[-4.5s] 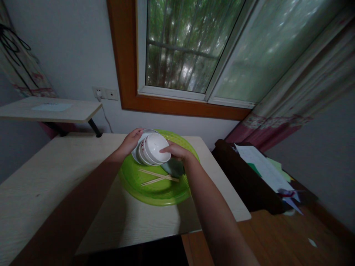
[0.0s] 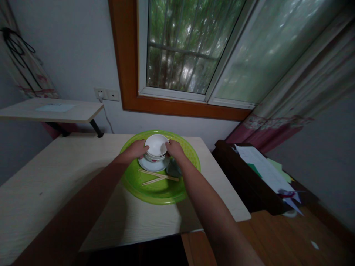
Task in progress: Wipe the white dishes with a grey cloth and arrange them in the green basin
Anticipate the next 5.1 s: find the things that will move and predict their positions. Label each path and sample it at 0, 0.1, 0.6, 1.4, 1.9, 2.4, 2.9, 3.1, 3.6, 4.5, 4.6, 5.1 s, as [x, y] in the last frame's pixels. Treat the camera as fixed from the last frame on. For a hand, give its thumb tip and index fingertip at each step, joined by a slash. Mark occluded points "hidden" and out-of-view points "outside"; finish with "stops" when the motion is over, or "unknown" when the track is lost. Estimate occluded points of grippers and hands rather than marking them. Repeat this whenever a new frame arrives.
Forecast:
pair of wooden chopsticks: [159, 175] [159, 175] [159, 175] [159, 175] [157, 174] [164, 154] [153, 143] [153, 146] [153, 145] [156, 139] [156, 139] [166, 145]
grey cloth: [174, 169] [174, 169] [174, 169] [174, 169] [174, 169] [174, 169] [175, 168] [176, 167] [165, 140] [159, 148] [161, 147] [156, 147]
left hand: [148, 147]/[146, 147] [147, 146]/[147, 146] [147, 144]/[148, 139] [146, 140]/[148, 135] [152, 143]/[157, 142] [164, 156]/[163, 159] [154, 138]/[153, 140] [153, 136]/[152, 141] [150, 138]/[149, 140] [141, 130]/[139, 132] [141, 130]/[140, 133] [152, 142]/[152, 142]
right hand: [167, 144]/[165, 145] [167, 144]/[166, 145] [168, 146]/[166, 146] [172, 173]/[175, 171] [172, 178]/[172, 175] [170, 150]/[171, 151] [178, 167]/[175, 159] [180, 160]/[178, 158] [171, 134]/[169, 134] [158, 143]/[157, 140] [160, 143]/[159, 140] [157, 145]/[156, 142]

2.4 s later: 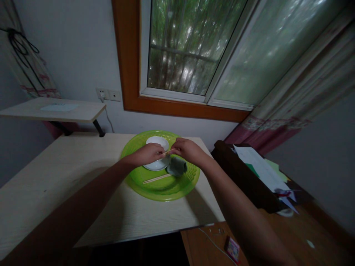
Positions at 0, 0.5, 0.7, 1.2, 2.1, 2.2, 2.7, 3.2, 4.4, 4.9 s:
pair of wooden chopsticks: [165, 153] [154, 143] [155, 145] [154, 145] [157, 138] [158, 139] [167, 145] [156, 136] [160, 138] [157, 136]
grey cloth: [177, 167] [176, 167] [176, 166] [167, 140] [161, 147] [162, 147] [158, 146] [164, 143] [164, 143] [168, 142]
left hand: [165, 155]/[164, 158] [156, 138]/[154, 140] [154, 136]/[153, 140] [152, 138]/[150, 140] [143, 130]/[141, 132] [143, 130]/[142, 133] [154, 141]/[153, 142] [138, 130]/[138, 132] [145, 135]/[145, 138] [141, 132]/[141, 135]
right hand: [171, 150]/[171, 151] [178, 166]/[175, 158] [181, 160]/[178, 158] [172, 135]/[170, 134] [159, 142]/[159, 140] [161, 143]/[160, 140] [158, 145]/[157, 142] [163, 141]/[163, 139] [163, 141]/[162, 139] [168, 140]/[167, 139]

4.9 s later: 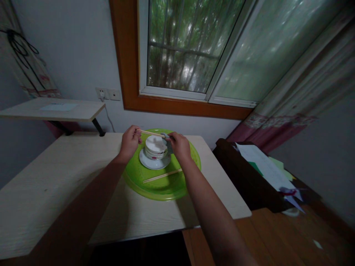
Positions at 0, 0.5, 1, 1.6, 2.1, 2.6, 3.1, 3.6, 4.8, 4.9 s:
pair of wooden chopsticks: [157, 134] [164, 141] [162, 138] [156, 131] [158, 139] [156, 139] [156, 139] [157, 139] [158, 136] [158, 136]
grey cloth: [167, 140] [159, 142] [161, 140] [178, 140] [180, 137] [167, 141] [172, 137] [183, 139] [158, 144] [156, 144]
left hand: [140, 131]/[140, 133] [151, 140]/[150, 142] [148, 137]/[148, 139] [137, 131]/[138, 133] [147, 137]/[148, 138] stops
right hand: [168, 138]/[167, 137] [160, 142]/[160, 140] [161, 140]/[161, 138] [183, 133]/[183, 132] [185, 129]/[188, 131] [160, 142]/[163, 139] [174, 133]/[174, 137] [193, 129]/[191, 134] [164, 137]/[162, 136] [162, 139]/[161, 137]

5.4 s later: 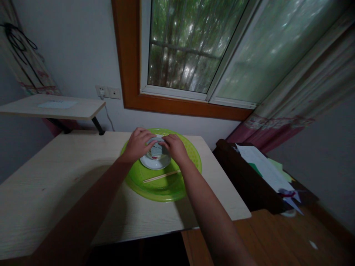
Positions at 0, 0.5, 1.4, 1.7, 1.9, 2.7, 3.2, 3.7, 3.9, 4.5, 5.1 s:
pair of wooden chopsticks: [157, 137] [156, 136] [158, 133] [158, 133] [158, 134] [161, 132] [164, 132] [164, 132] [157, 136] [167, 134] [155, 138]
grey cloth: [156, 147] [154, 142] [150, 141] [148, 141] [149, 141] [148, 141] [147, 142] [148, 142] [149, 144] stops
left hand: [154, 141]/[155, 136] [149, 137]/[150, 133] [148, 136]/[150, 134] [147, 136]/[148, 134] [149, 137]/[150, 135] [146, 135]/[147, 133] [145, 135]/[147, 134] [147, 135]/[149, 135] [150, 138]/[152, 138] [150, 138]/[151, 136] [153, 139]/[153, 138]
right hand: [160, 143]/[160, 141] [169, 138]/[167, 137] [174, 134]/[170, 134] [174, 134]/[171, 134] [172, 135]/[168, 135] [179, 132]/[177, 134] [183, 130]/[181, 132] [183, 129]/[182, 132] [174, 132]/[173, 135] [186, 129]/[183, 132] [170, 133]/[168, 136]

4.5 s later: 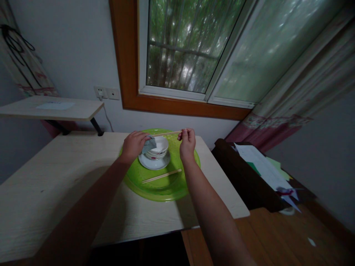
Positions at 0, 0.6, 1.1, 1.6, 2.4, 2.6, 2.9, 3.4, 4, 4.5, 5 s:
pair of wooden chopsticks: [166, 134] [154, 138] [162, 134] [166, 134] [173, 135] [173, 135] [158, 137] [159, 136] [178, 135] stops
right hand: [184, 129]/[181, 132] [168, 133]/[167, 137] [180, 130]/[177, 134] [185, 129]/[181, 133] [195, 131]/[189, 134] [196, 130]/[189, 134] [173, 133]/[169, 136] [175, 132]/[171, 134] [205, 134]/[199, 137] [207, 136]/[200, 138] [204, 134]/[197, 136]

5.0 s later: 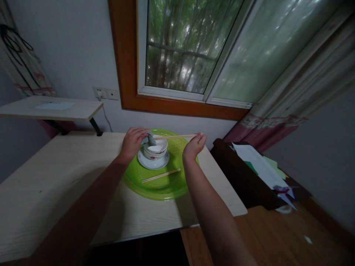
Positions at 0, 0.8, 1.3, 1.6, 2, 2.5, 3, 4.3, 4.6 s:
pair of wooden chopsticks: [177, 136] [159, 138] [163, 136] [164, 135] [164, 135] [160, 140] [162, 138] [174, 136] [169, 137]
grey cloth: [150, 140] [150, 140] [152, 141] [152, 141] [153, 138] [152, 138] [154, 139] [157, 145] [157, 144]
left hand: [147, 134]/[150, 132] [152, 139]/[155, 135] [152, 140]/[154, 132] [153, 147]/[154, 137] [149, 140]/[154, 136] [146, 135]/[150, 128] [152, 139]/[156, 131] [152, 140]/[154, 139] [152, 140]/[153, 139]
right hand: [202, 134]/[195, 136] [173, 132]/[170, 135] [177, 130]/[173, 133] [180, 130]/[175, 133] [180, 130]/[176, 133] [177, 130]/[173, 136] [177, 130]/[173, 136] [194, 131]/[188, 134] unknown

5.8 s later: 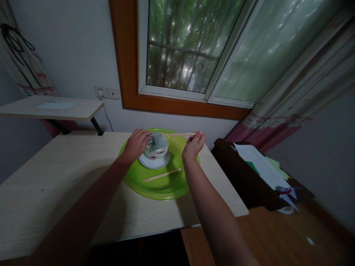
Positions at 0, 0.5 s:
pair of wooden chopsticks: [180, 134] [158, 139]
right hand: [203, 131]/[196, 135] [173, 131]/[169, 135]

